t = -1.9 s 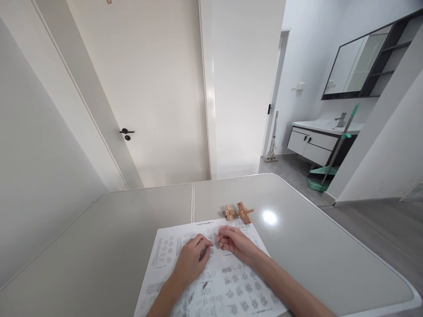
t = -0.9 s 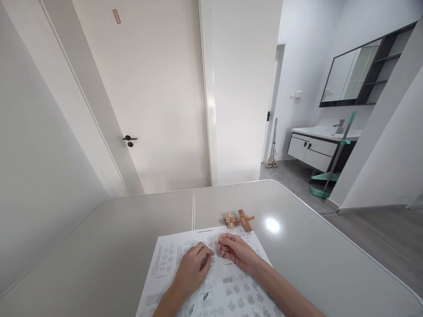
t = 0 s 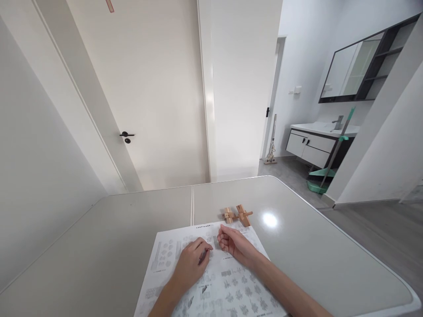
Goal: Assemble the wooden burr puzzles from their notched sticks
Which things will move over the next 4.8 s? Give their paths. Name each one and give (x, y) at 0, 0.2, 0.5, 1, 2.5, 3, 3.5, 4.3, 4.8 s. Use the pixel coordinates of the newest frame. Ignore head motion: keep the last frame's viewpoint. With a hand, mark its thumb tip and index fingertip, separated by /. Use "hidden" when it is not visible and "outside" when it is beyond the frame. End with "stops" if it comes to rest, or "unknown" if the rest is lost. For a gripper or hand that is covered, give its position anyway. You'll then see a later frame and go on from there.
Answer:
dark wooden cross puzzle: (243, 216) (243, 216) (243, 216) (243, 216) (211, 232) (208, 239) (204, 236) (207, 239) (208, 243)
left hand: (207, 251)/(213, 253) (207, 251)/(213, 253) (207, 251)/(213, 253) (207, 252)/(213, 254) (198, 234)/(202, 226) (211, 249)/(211, 230) (210, 244)/(204, 228) (215, 250)/(207, 228) (217, 258)/(209, 230)
right hand: (221, 224)/(221, 236) (222, 225)/(221, 236) (222, 224)/(221, 236) (226, 220)/(224, 231) (213, 244)/(221, 260) (211, 252)/(221, 263) (218, 232)/(213, 234) (218, 237)/(215, 238) (216, 242)/(214, 241)

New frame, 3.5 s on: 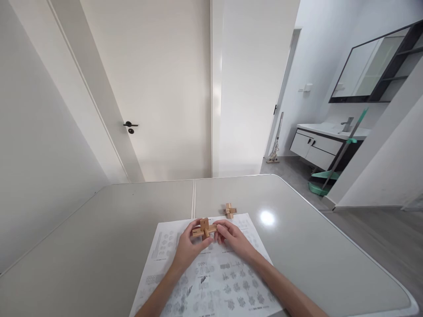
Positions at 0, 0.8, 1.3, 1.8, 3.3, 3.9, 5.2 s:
dark wooden cross puzzle: (205, 229) (208, 233) (209, 237) (210, 233) (210, 231) (209, 231) (220, 228)
left hand: (210, 237)/(204, 221) (215, 243)/(208, 222) (217, 251)/(209, 224) (214, 242)/(212, 231) (179, 221)/(181, 221) (198, 225)/(202, 229) (201, 226)/(204, 230)
right hand: (219, 226)/(213, 227) (219, 231)/(215, 232) (217, 235)/(214, 235) (218, 231)/(218, 232) (217, 231)/(218, 231) (218, 229)/(211, 228) (222, 223)/(219, 227)

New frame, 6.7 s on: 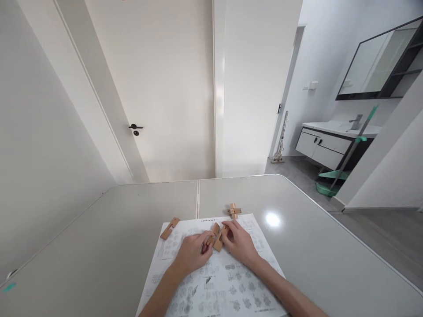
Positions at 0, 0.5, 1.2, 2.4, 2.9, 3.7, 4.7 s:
dark wooden cross puzzle: (221, 240) (218, 242) (212, 242) (183, 229) stops
flat dark notched stick: (213, 232) (211, 234) (206, 244) (176, 231) stops
left hand: (210, 245)/(215, 240) (209, 242)/(213, 239) (215, 249)/(218, 231) (183, 242)/(179, 218) (183, 238)/(183, 221) (181, 234)/(179, 219) (181, 233)/(179, 219)
right hand: (224, 233)/(221, 225) (222, 234)/(218, 228) (220, 239)/(214, 223) (221, 241)/(214, 230) (223, 235)/(218, 233) (225, 230)/(222, 228) (235, 215)/(240, 206)

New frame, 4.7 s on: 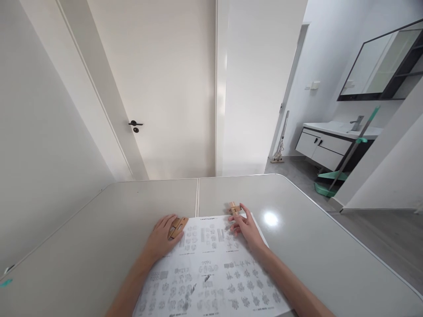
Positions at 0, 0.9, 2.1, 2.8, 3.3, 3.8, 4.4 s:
light wooden burr puzzle: (234, 210) (231, 210) (215, 231) stops
left hand: (180, 231)/(178, 217) (183, 231)/(181, 216) (218, 240)/(220, 231) (219, 238)/(218, 220) (221, 239)/(218, 219) (221, 243)/(218, 221) (222, 245)/(222, 226)
right hand: (234, 214)/(240, 205) (232, 214)/(235, 217) (220, 242)/(215, 253) (216, 239)/(214, 236) (220, 232)/(218, 233) (221, 235)/(221, 247) (224, 235)/(220, 245)

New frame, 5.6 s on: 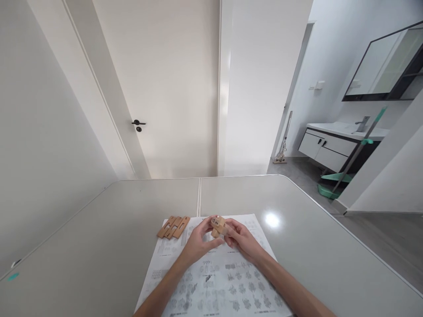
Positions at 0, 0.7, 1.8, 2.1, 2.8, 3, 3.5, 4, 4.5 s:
light wooden burr puzzle: (219, 226) (215, 226) (220, 220) (220, 220) (217, 223) (217, 223) (218, 225) (211, 233) (204, 233)
left hand: (224, 240)/(220, 217) (220, 234)/(217, 218) (210, 224)/(203, 212) (204, 230)/(202, 216) (214, 232)/(214, 236) (215, 232)/(214, 240) (212, 228)/(210, 237) (210, 240)/(208, 236) (207, 234)/(212, 224)
right hand: (227, 225)/(220, 227) (223, 228)/(220, 229) (228, 221)/(225, 224) (228, 221)/(225, 225) (225, 225)/(222, 227) (223, 228)/(224, 229) (224, 231)/(228, 235) (219, 242)/(219, 238) (222, 239)/(216, 234)

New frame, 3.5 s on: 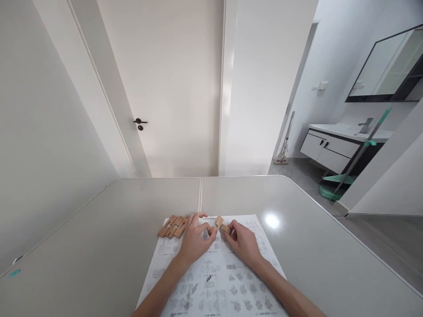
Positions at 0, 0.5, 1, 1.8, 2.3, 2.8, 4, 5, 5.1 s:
light wooden burr puzzle: (219, 225) (212, 233) (205, 234) (197, 226) (193, 222) (187, 225) stops
left hand: (213, 229)/(211, 237) (211, 240)/(209, 236) (208, 234)/(213, 225) (197, 226)/(203, 216) (194, 221)/(196, 212) (213, 236)/(219, 236) (169, 219)/(166, 221) (174, 224)/(165, 224) (172, 226)/(163, 226)
right hand: (225, 232)/(229, 236) (219, 242)/(220, 239) (223, 239)/(217, 235) (224, 238)/(220, 238) stops

